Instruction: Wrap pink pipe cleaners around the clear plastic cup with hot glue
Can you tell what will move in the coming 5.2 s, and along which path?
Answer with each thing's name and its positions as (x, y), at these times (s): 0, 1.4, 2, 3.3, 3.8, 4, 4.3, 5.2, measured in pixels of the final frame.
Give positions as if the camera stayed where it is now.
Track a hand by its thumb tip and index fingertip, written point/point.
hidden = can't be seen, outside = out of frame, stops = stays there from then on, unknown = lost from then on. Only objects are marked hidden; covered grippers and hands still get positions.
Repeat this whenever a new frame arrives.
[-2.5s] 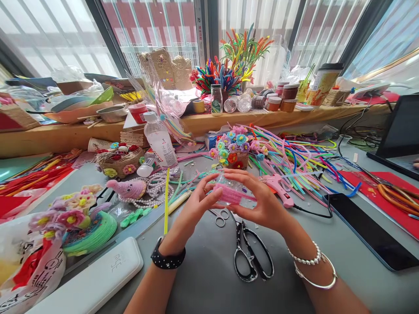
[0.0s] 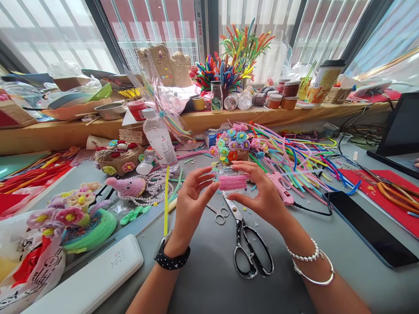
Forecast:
clear plastic cup with pink pipe cleaners: (231, 181) (230, 184) (229, 182) (234, 186) (236, 187) (238, 189) (233, 184) (234, 185)
left hand: (219, 183)/(214, 171) (223, 190)/(221, 183) (220, 185)/(218, 178) (230, 193)/(226, 185) (230, 195)/(228, 183) (232, 198)/(230, 187) (229, 193)/(226, 183) (231, 193)/(229, 185)
right hand: (227, 197)/(231, 168) (226, 202)/(228, 173) (242, 180)/(241, 161) (249, 173)/(250, 173) (251, 171)/(250, 172) (252, 170)/(252, 172) (246, 176)/(247, 167) (244, 172)/(241, 182)

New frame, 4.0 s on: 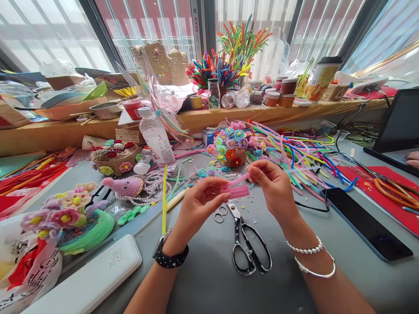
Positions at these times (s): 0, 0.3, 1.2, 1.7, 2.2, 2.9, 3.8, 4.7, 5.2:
clear plastic cup with pink pipe cleaners: (235, 187) (231, 182) (232, 183) (228, 183) (232, 184) (229, 184) (224, 181) (223, 180) (216, 174)
left hand: (230, 196)/(228, 185) (226, 191)/(224, 181) (228, 191)/(227, 183) (225, 189)/(222, 181) (227, 191)/(226, 182) (225, 190)/(223, 182) (219, 185)/(217, 175) (219, 183)/(215, 179) (210, 177)/(206, 174)
right hand: (249, 168)/(249, 170) (243, 174)/(244, 165) (242, 170)/(238, 180) (245, 168)/(244, 183) (243, 170)/(242, 175) (238, 180)/(236, 181) (238, 176)/(237, 167) (249, 166)/(248, 170) unknown

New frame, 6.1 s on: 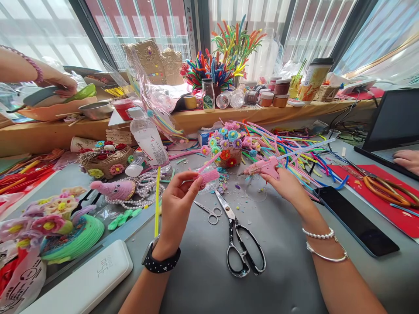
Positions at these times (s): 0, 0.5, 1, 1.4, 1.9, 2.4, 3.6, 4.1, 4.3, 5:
clear plastic cup with pink pipe cleaners: (208, 175) (208, 175) (214, 178) stops
pink hot glue gun: (265, 167) (268, 160) (270, 160) (263, 166) (260, 168) (260, 169) (262, 167) (264, 165) stops
left hand: (204, 179)/(199, 176) (201, 178)/(197, 175) (210, 183)/(203, 173) (213, 187)/(208, 179) stops
right hand: (263, 174)/(268, 177) (265, 165)/(271, 175) (256, 173)/(267, 165) (254, 178)/(261, 171) (254, 180)/(259, 173) (255, 181)/(259, 169) (258, 180)/(262, 176) (261, 179)/(263, 173) stops

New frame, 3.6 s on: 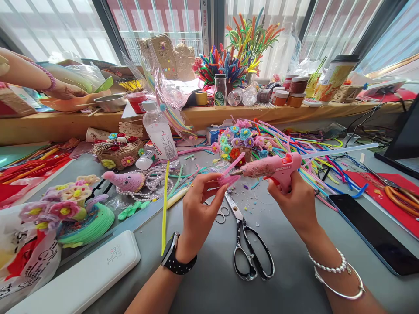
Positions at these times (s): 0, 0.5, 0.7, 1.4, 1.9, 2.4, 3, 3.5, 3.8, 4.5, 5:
clear plastic cup with pink pipe cleaners: (226, 179) (227, 178) (227, 178) (227, 177) (227, 176) (227, 177) (224, 173) (231, 181) (234, 182) (228, 181) (226, 186)
left hand: (226, 188)/(221, 179) (225, 188)/(221, 178) (225, 187)/(221, 178) (225, 188)/(221, 178) (225, 187)/(221, 178) (226, 189)/(226, 180) (216, 179)/(209, 171) (219, 185)/(216, 176) (223, 188)/(219, 176) (221, 182)/(222, 166) (220, 185)/(230, 169)
right hand: (270, 180)/(274, 177) (274, 180)/(276, 174) (274, 179)/(278, 176) (275, 178)/(278, 174) (276, 178)/(279, 170) (276, 176)/(280, 175) (273, 177)/(282, 179) (240, 203)/(241, 151) (233, 201)/(233, 163) (223, 206)/(240, 168) (236, 206)/(241, 176)

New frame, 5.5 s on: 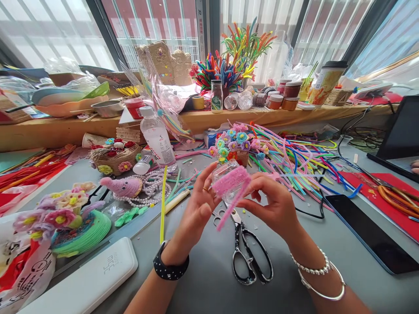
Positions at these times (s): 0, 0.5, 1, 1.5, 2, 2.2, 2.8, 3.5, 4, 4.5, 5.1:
clear plastic cup with pink pipe cleaners: (229, 181) (239, 175) (228, 182) (226, 184) (227, 185) (226, 185) (228, 185) (230, 183) (231, 184) (233, 185) (241, 190)
left hand: (211, 208)/(218, 165) (223, 204)/(216, 186) (235, 206)/(213, 161) (232, 203)/(216, 165) (236, 212)/(218, 167) (226, 209)/(219, 168) (217, 199)/(217, 167) (216, 194)/(219, 166) (219, 198)/(219, 167) (224, 202)/(222, 167) (233, 207)/(231, 173)
right hand: (236, 204)/(246, 201) (236, 198)/(246, 201) (230, 204)/(239, 209) (247, 192)/(245, 192) (243, 188)/(244, 195) (244, 188)/(243, 195) (245, 186)/(245, 196) (248, 183)/(247, 193) (248, 184)/(248, 195) (251, 182)/(252, 195) (259, 177)/(260, 198)

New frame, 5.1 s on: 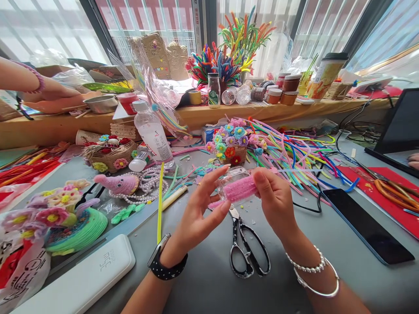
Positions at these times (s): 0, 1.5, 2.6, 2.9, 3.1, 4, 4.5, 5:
clear plastic cup with pink pipe cleaners: (238, 186) (225, 177) (232, 201) (234, 218) (234, 204) (217, 183) (223, 191) (218, 189)
left hand: (229, 203)/(227, 169) (217, 194)/(211, 162) (215, 190)/(229, 176) (232, 206)/(239, 193) (227, 194)/(231, 181) (221, 185)/(208, 165) (218, 187)/(219, 168) (225, 190)/(216, 166)
right hand: (256, 172)/(257, 194) (239, 209)/(237, 163) (241, 186)/(253, 205) (237, 198)/(248, 214) (247, 183)/(242, 196) (215, 210)/(224, 167) (223, 206)/(222, 176) (220, 204)/(224, 167)

